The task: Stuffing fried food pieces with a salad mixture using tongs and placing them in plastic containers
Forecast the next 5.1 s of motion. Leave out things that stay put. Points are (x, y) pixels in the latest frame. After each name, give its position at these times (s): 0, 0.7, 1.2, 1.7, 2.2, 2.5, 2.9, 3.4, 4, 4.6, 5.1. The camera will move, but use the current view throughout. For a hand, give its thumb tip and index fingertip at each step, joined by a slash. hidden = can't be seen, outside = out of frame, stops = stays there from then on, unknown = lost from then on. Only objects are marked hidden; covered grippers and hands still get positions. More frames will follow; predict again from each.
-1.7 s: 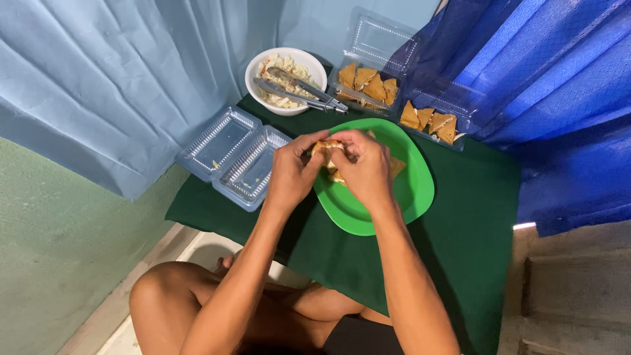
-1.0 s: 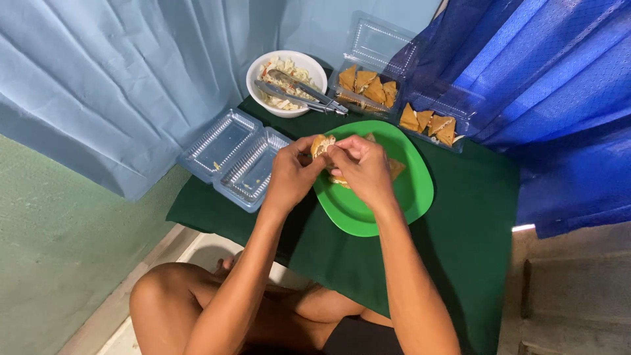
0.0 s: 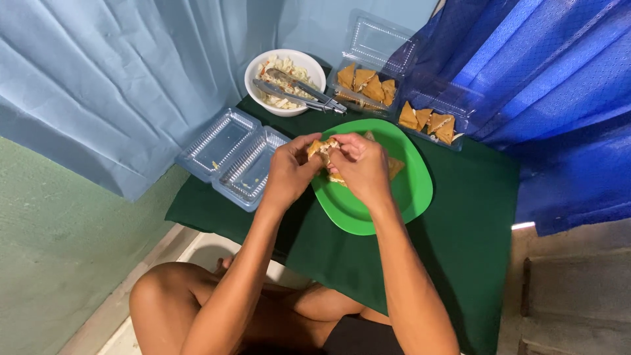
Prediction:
left hand: (321, 159)/(321, 137) (319, 150)/(322, 138) (318, 151)/(324, 137) (323, 156)/(322, 142) (313, 149)/(315, 131) (317, 151)/(317, 134) (318, 158)/(320, 141) (333, 174)/(303, 123) (329, 169)/(308, 124) (333, 177)/(325, 136) (327, 167)/(314, 130)
right hand: (330, 155)/(332, 141) (327, 155)/(330, 140) (333, 150)/(331, 139) (334, 153)/(333, 138) (333, 151)/(331, 142) (335, 155)/(333, 142) (333, 157)/(333, 142) (332, 148)/(336, 144) (325, 151)/(330, 129) (326, 157)/(329, 139) (325, 148)/(313, 156)

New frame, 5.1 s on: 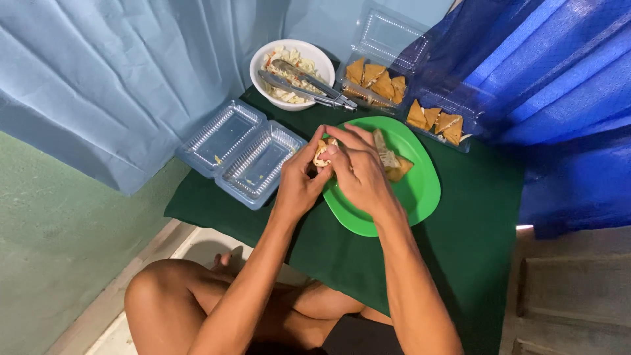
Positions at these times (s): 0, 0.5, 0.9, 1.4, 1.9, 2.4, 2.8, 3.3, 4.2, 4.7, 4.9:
fried tofu piece: (324, 153) (321, 150) (327, 154) (336, 159) (331, 155) (322, 150) (324, 152) (335, 150) (331, 156) stops
left hand: (334, 167)/(321, 128) (333, 165)/(318, 125) (336, 171)/(319, 127) (344, 178)/(335, 135) (341, 171)/(328, 131) (332, 167)/(319, 130) (332, 168)/(315, 126) (329, 166)/(324, 132) (322, 158)/(325, 138) (326, 157)/(328, 138) (323, 153)/(325, 135)
right hand: (333, 147)/(320, 155) (330, 146)/(321, 155) (337, 146)/(335, 140) (337, 153)/(340, 142) (339, 150)/(339, 139) (336, 146)/(321, 151) (341, 143)/(330, 150) (341, 150)/(345, 144) (338, 155)/(339, 141) stops

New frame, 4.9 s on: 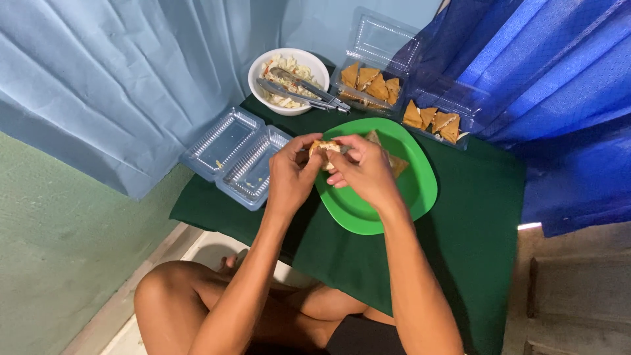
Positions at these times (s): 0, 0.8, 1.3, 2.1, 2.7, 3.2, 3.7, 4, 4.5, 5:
fried tofu piece: (325, 152) (328, 151) (323, 150) (241, 101) (231, 75) (238, 64) stops
metal tongs: (304, 92) (304, 92) (304, 92) (292, 112) (273, 66) (283, 49) (304, 56) (305, 63) (286, 33) (295, 16)
left hand: (318, 153)/(320, 136) (324, 161)/(318, 132) (333, 169)/(321, 122) (255, 112)/(227, 87) (246, 84)/(218, 55) (251, 71)/(224, 44) (252, 74)/(223, 48) (254, 76)/(225, 48) (252, 77)/(226, 47) (249, 78)/(231, 57)
right hand: (329, 155)/(332, 143) (337, 153)/(338, 147) (335, 153)/(336, 147) (312, 133)/(327, 112) (277, 71)/(288, 61) (294, 46)/(311, 51) (319, 46)/(324, 56) (319, 54)/(320, 62) (293, 40)/(305, 31) (304, 18)/(313, 1)

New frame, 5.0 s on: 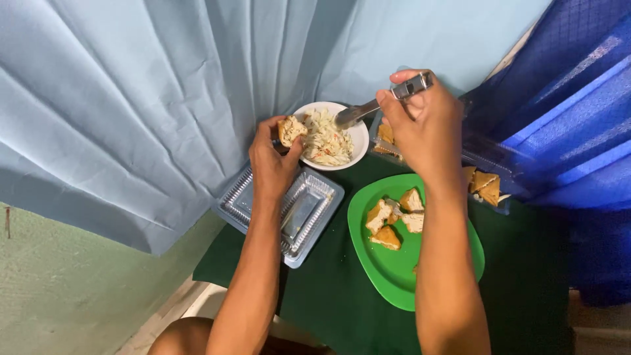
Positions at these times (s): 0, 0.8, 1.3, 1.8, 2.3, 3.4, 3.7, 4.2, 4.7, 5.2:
metal tongs: (382, 102) (370, 112) (346, 117) (368, 124) (358, 134) (380, 110) (386, 110) (397, 109) (393, 97) (358, 110)
right hand: (382, 98)/(393, 82) (373, 106)/(390, 91) (338, 113)/(349, 103) (381, 103)/(394, 101) (372, 118)/(377, 124) (384, 101)/(401, 94) (387, 102)/(403, 94) (403, 101)/(415, 97) (416, 88)/(423, 78) (371, 107)/(383, 90)

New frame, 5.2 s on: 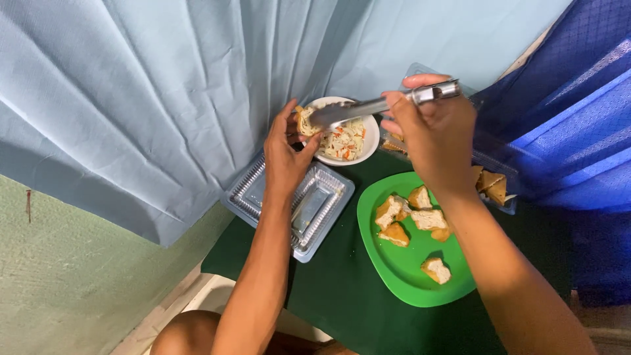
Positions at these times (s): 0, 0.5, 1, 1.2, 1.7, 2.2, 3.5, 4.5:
left hand: (320, 139)/(296, 102) (321, 139)/(300, 103) (321, 137)/(299, 104) (325, 139)/(300, 106) (306, 129)/(308, 107) (302, 125)/(308, 118) (292, 121)/(296, 116) (293, 122)/(298, 116)
right hand: (393, 101)/(405, 85) (399, 95)/(412, 80) (388, 97)/(402, 86) (382, 100)/(396, 90) (390, 97)/(401, 87) (403, 96)/(414, 84) (392, 109)/(403, 98) (396, 93)/(404, 81)

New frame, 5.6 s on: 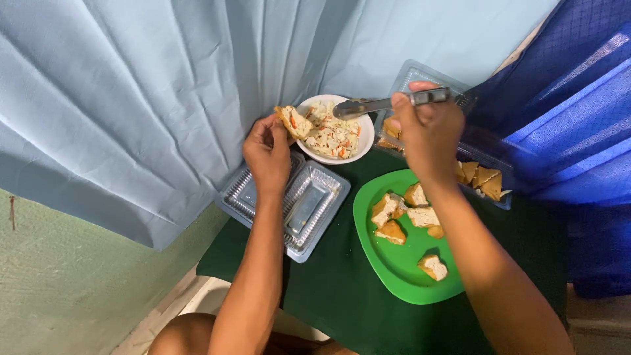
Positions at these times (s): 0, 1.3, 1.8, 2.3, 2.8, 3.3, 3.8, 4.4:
metal tongs: (389, 103) (373, 111) (395, 95) (375, 97) (393, 101) (390, 105) (374, 103) (371, 111)
right hand: (395, 98)/(409, 89) (377, 105)/(390, 98) (411, 83)/(419, 77) (388, 85)/(399, 79) (398, 95)/(413, 86) (393, 101)/(406, 92) (387, 96)/(396, 82) (383, 101)/(392, 95)

